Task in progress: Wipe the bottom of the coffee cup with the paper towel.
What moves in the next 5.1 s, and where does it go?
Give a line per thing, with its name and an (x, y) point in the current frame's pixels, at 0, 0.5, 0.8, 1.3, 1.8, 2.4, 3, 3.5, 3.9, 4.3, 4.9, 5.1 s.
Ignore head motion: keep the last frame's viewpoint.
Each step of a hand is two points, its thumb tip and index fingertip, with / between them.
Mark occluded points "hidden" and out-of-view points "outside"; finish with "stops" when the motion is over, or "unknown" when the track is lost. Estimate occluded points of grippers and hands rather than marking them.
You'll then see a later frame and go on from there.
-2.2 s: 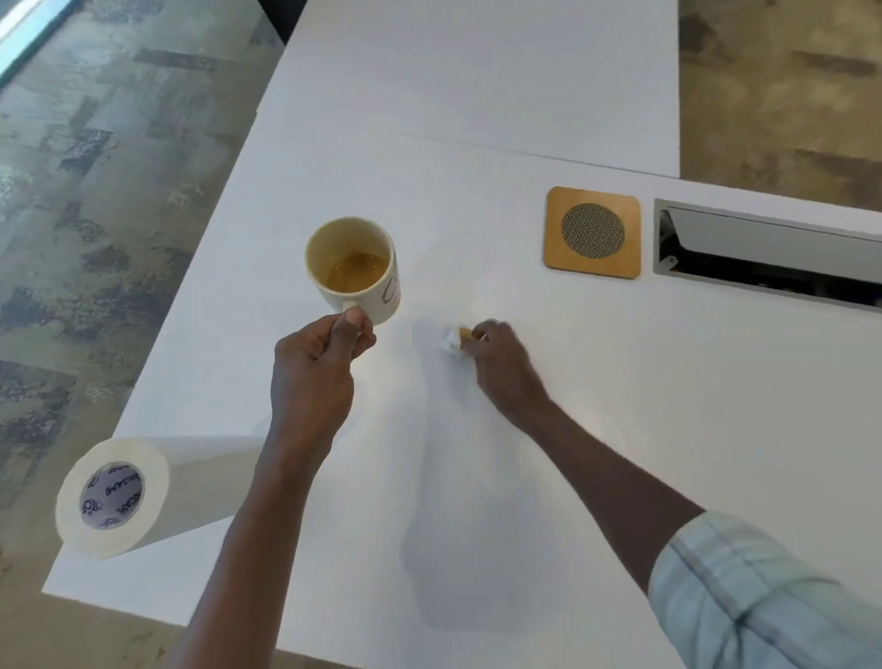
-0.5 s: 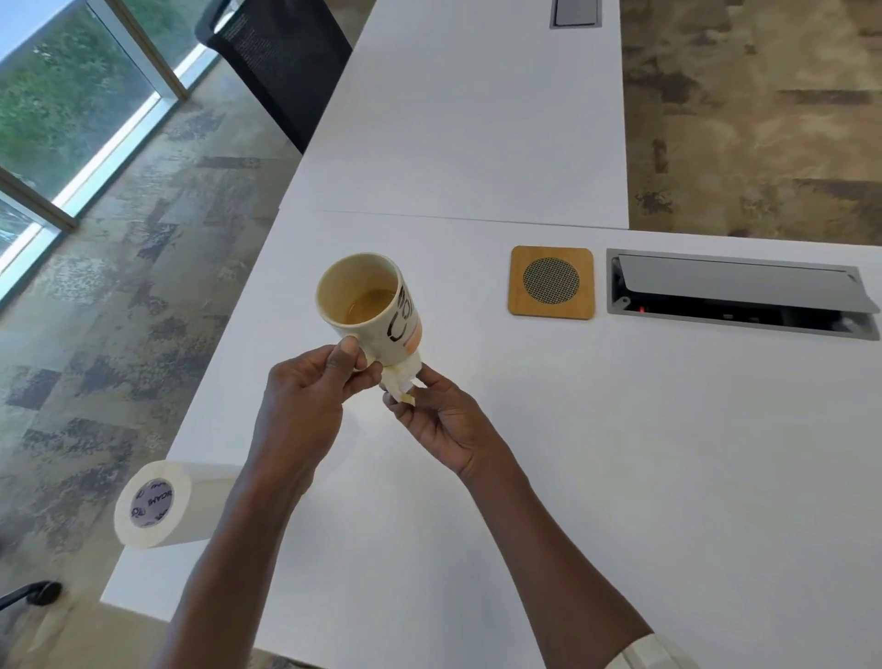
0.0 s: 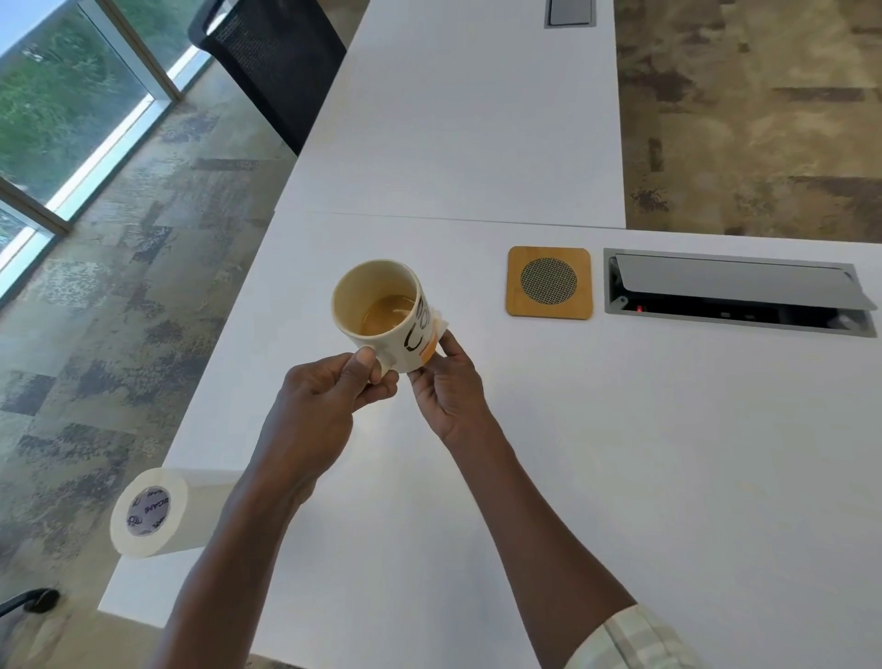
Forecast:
cream coffee mug: (384, 316) (367, 316) (363, 317) (376, 314) (362, 315) (378, 311) (355, 323) (349, 338) (344, 343) (341, 347) stops
crumpled stained paper towel: (437, 328) (400, 364) (378, 386) (427, 330) (415, 349) (401, 372) (466, 340) (497, 373) (496, 382) (493, 383) (475, 408) (454, 435)
left hand: (364, 346)/(386, 380) (348, 348)/(380, 367) (343, 345)/(365, 370) (357, 340)/(376, 370) (353, 345)/(376, 364) (365, 340)/(386, 351) (351, 354)/(368, 364) (350, 363)/(369, 376) (345, 368)/(364, 380) (345, 372)/(364, 382) (332, 421)/(350, 429) (321, 485)/(341, 489)
right hand: (403, 352)/(410, 316) (357, 382)/(354, 345) (370, 388)/(360, 366) (403, 349)/(400, 323) (364, 379)/(356, 355) (398, 374)/(386, 351) (464, 361)/(453, 335) (500, 390)/(485, 372) (499, 400)/(486, 382) (494, 403)/(483, 383) (478, 424)/(469, 408) (462, 453)/(452, 443)

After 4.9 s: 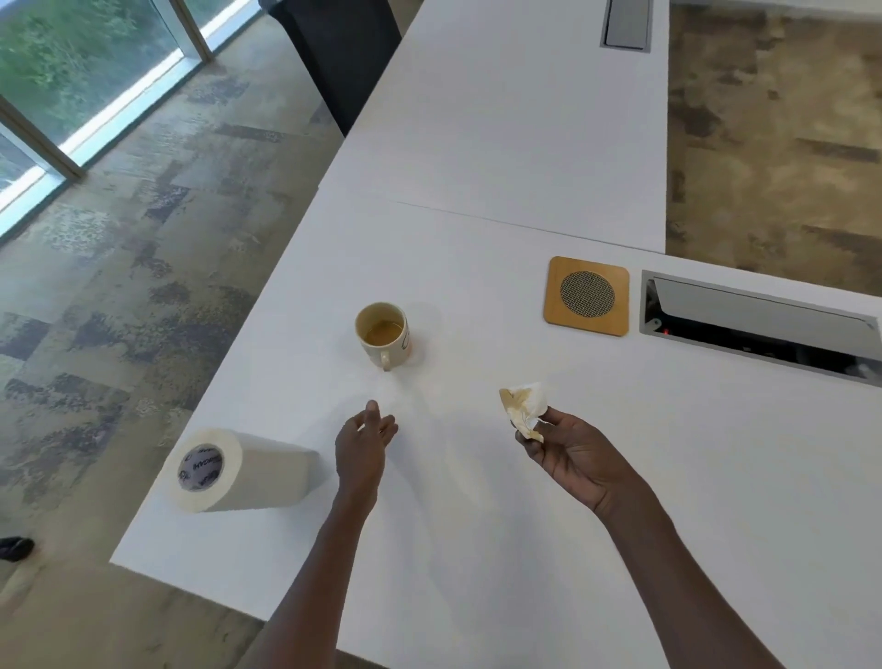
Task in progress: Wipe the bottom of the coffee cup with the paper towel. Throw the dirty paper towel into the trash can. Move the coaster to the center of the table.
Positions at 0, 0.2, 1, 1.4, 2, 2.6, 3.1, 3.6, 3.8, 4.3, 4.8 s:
crumpled stained paper towel: (524, 408) (502, 432) outside hidden hidden hidden hidden hidden hidden hidden hidden
left hand: (372, 403)/(385, 414) (360, 465)/(378, 471) outside outside outside (360, 563)/(374, 529) (475, 452)/(452, 403) (494, 366)/(485, 329) (501, 351)/(493, 319) (514, 312)/(519, 312) (551, 321)/(531, 299)
right hand: (528, 424)/(514, 408) (509, 450)/(498, 439) outside outside outside (528, 563)/(528, 522) (610, 478)/(633, 442) (634, 410)/(662, 383) (630, 391)/(657, 365) (621, 351)/(629, 340) (616, 327)/(630, 325)

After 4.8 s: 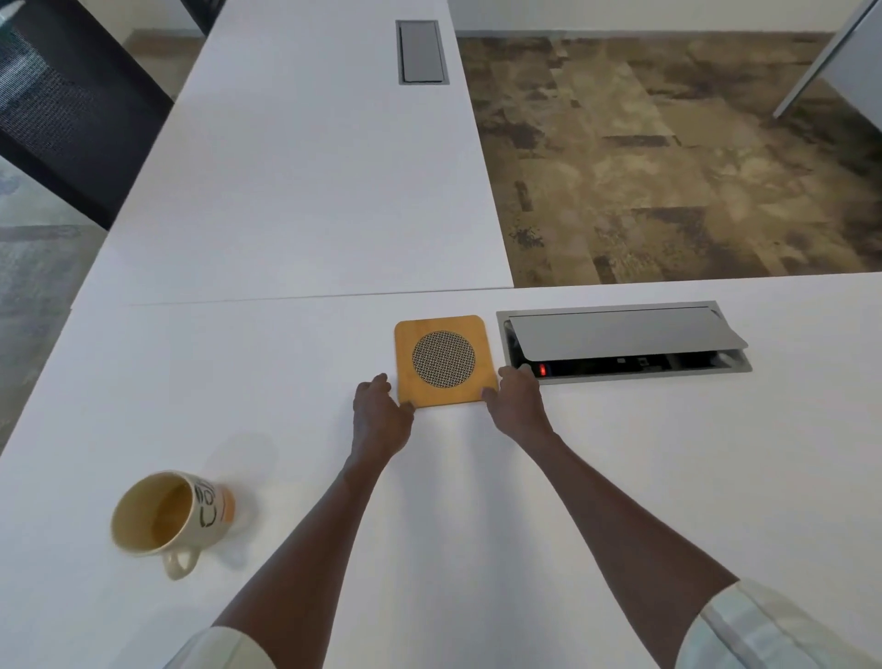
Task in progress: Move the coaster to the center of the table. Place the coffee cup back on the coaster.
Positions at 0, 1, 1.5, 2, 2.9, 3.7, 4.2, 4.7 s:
cream coffee mug: (174, 516) (174, 516) (174, 516) (174, 516) (174, 516) (174, 516) (174, 510) (252, 517)
square wooden coaster with mesh center: (444, 360) (442, 413) (442, 516) (440, 556) stops
left hand: (411, 406)/(384, 382) (374, 467)/(383, 435) (365, 588)/(381, 543) (358, 628)/(386, 581) (365, 622)/(373, 579) (159, 562)/(189, 555) (170, 552)/(196, 549) (241, 573)/(262, 566)
right hand: (485, 390)/(500, 381) (490, 462)/(503, 433) (496, 575)/(507, 540) (492, 619)/(496, 587) (508, 615)/(504, 600) (372, 548)/(383, 545) (344, 538)/(352, 581) (373, 527)/(360, 518)

